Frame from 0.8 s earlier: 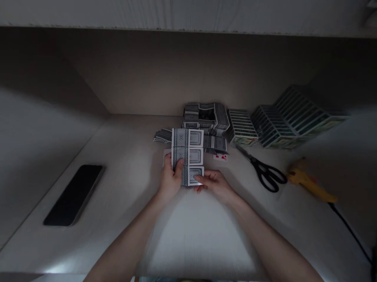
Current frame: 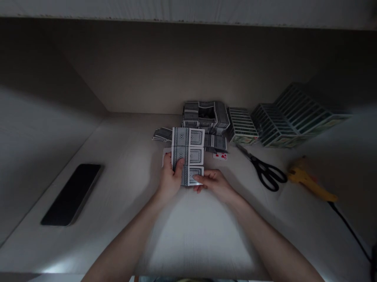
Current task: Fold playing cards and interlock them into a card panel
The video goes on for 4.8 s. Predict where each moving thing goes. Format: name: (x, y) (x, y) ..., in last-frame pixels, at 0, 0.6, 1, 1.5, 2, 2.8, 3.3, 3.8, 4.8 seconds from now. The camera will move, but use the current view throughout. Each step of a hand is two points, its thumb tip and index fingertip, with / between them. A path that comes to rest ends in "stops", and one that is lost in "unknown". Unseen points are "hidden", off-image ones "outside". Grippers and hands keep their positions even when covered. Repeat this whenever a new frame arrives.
interlocked playing card panel: (187, 155) (186, 155) (185, 154) (176, 149) (162, 148) (161, 150) (163, 150) (176, 159) (186, 172)
single playing card: (195, 175) (195, 175) (195, 174) (187, 166) (175, 163) (172, 166) (174, 165) (189, 176) (196, 191)
folded playing card strip: (165, 133) (165, 133) (165, 133) (165, 133) (165, 133) (178, 139) (179, 132) (205, 159) (211, 173)
left hand: (182, 161)/(179, 154) (182, 160)/(179, 154) (182, 159)/(179, 153) (172, 153)/(171, 150) (157, 154)/(157, 146) (154, 153)/(156, 148) (157, 153)/(159, 147) (172, 154)/(171, 146) (179, 157)/(175, 151)
right hand: (196, 178)/(192, 181) (196, 176)/(191, 174) (200, 173)/(194, 166) (201, 168)/(196, 169) (197, 163)/(195, 161) (180, 143)/(182, 136) (181, 142)/(186, 127) (211, 156)/(207, 158) (213, 159)/(209, 153)

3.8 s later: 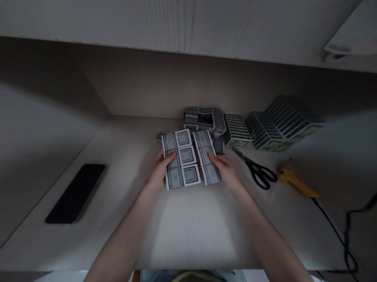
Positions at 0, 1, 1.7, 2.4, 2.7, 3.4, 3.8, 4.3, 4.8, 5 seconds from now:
interlocked playing card panel: (180, 159) (188, 171) stops
single playing card: (191, 175) (198, 188) stops
folded playing card strip: (207, 157) (212, 170) stops
left hand: (176, 154)/(175, 147) (182, 157)/(178, 152) stops

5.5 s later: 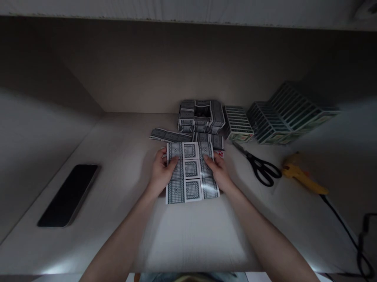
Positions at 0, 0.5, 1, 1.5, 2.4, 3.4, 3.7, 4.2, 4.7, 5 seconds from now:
interlocked playing card panel: (183, 172) (183, 171) (183, 171) (183, 171) (183, 170) (182, 174) (183, 175) (184, 178) stops
single playing card: (193, 190) (193, 189) (193, 190) (193, 189) (193, 188) (191, 193) (193, 195) (194, 197) stops
folded playing card strip: (208, 169) (208, 170) (208, 169) (208, 169) (207, 169) (205, 172) (204, 174) (204, 176) stops
left hand: (178, 157)/(173, 150) (178, 157)/(173, 149) (178, 157)/(172, 150) (178, 157)/(172, 149) (178, 157)/(171, 149) (175, 157)/(175, 157) (176, 157)/(176, 159) (178, 159)/(178, 161) stops
right hand: (206, 157)/(204, 152) (204, 158)/(203, 153) (204, 158)/(203, 153) (204, 158)/(203, 153) (203, 159)/(203, 153) (204, 160)/(209, 145) (203, 161)/(209, 145) (203, 162)/(208, 147) (202, 164)/(209, 148) (201, 165)/(208, 148)

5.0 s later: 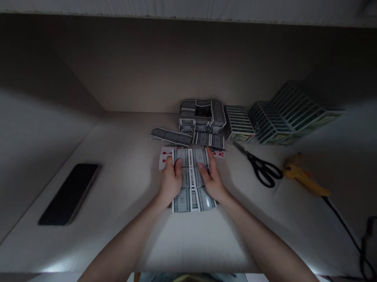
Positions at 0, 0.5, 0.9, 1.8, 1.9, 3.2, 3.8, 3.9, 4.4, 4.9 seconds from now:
interlocked playing card panel: (187, 179) (187, 179) (184, 174) (187, 160) (188, 160) (189, 177) (190, 180) (191, 181) (183, 165) (188, 160)
folded playing card strip: (203, 178) (203, 178) (200, 171) (199, 159) (200, 159) (194, 177) (200, 178) (201, 180) (191, 159) (189, 152)
left hand: (180, 161)/(180, 164) (180, 161)/(180, 164) (175, 155)/(176, 157) (184, 161)/(181, 158) (184, 162)/(182, 160) (191, 168)/(191, 158) (177, 157)/(179, 155) (179, 160)/(180, 158) (172, 154)/(166, 151) (164, 150)/(172, 146)
right hand: (201, 165)/(209, 148) (201, 165)/(208, 148) (199, 164)/(202, 148) (201, 163)/(200, 157) (201, 164)/(200, 157) (198, 174)/(192, 167) (203, 160)/(196, 155) (203, 161)/(197, 157) (202, 166)/(200, 160) (212, 154)/(208, 150)

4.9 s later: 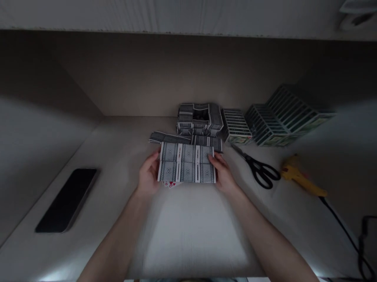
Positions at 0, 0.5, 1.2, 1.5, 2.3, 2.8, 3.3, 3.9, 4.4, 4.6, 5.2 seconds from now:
interlocked playing card panel: (187, 163) (189, 173) (191, 174) (191, 174) (192, 162) (184, 175) (188, 163) (191, 188) (190, 186) (188, 180) (192, 179)
folded playing card strip: (188, 155) (189, 164) (190, 165) (190, 165) (193, 154) (187, 165) (195, 155) (201, 188) (201, 185) (198, 178) (202, 178)
left hand: (163, 154)/(171, 150) (177, 160)/(179, 162) (187, 170)/(183, 163) (186, 169)/(183, 163) (175, 167)/(175, 158) (163, 158)/(167, 149) (173, 161)/(173, 154) (183, 166)/(181, 164) (185, 164)/(182, 163) (176, 159)/(177, 159) (185, 167)/(182, 167)
right hand: (210, 157)/(207, 153) (198, 173)/(195, 164) (198, 173)/(195, 164) (197, 172)/(194, 162) (219, 155)/(206, 153) (204, 170)/(199, 156) (209, 161)/(205, 155) (200, 165)/(195, 162) (198, 167)/(196, 161) (198, 167)/(195, 164) (201, 167)/(201, 162)

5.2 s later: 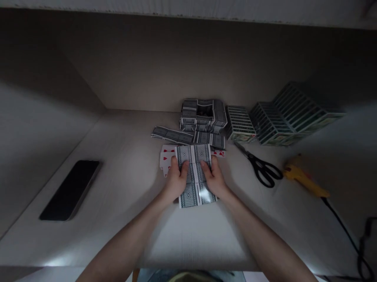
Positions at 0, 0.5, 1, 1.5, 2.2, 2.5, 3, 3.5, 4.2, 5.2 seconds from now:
interlocked playing card panel: (194, 175) (195, 172) (202, 163) (209, 157) (193, 161) (193, 163) (192, 160) (197, 153) (190, 175) (193, 173)
folded playing card strip: (204, 174) (205, 171) (211, 165) (218, 162) (194, 170) (194, 172) (193, 169) (197, 163) (199, 172) (203, 172)
left hand: (188, 163)/(184, 163) (178, 156)/(185, 157) (193, 165)/(192, 164) (199, 170)/(196, 163) (184, 159)/(179, 149) (189, 165)/(178, 150) (184, 161)/(177, 148) (189, 170)/(191, 156) (178, 155)/(177, 151) (186, 163)/(173, 148)
right hand: (203, 163)/(203, 158) (207, 158)/(203, 156) (212, 158)/(212, 151) (226, 155)/(222, 149) (203, 167)/(199, 158) (201, 167)/(198, 160) (216, 153)/(217, 144) (219, 153)/(222, 144) (198, 167)/(198, 152) (201, 164)/(209, 147)

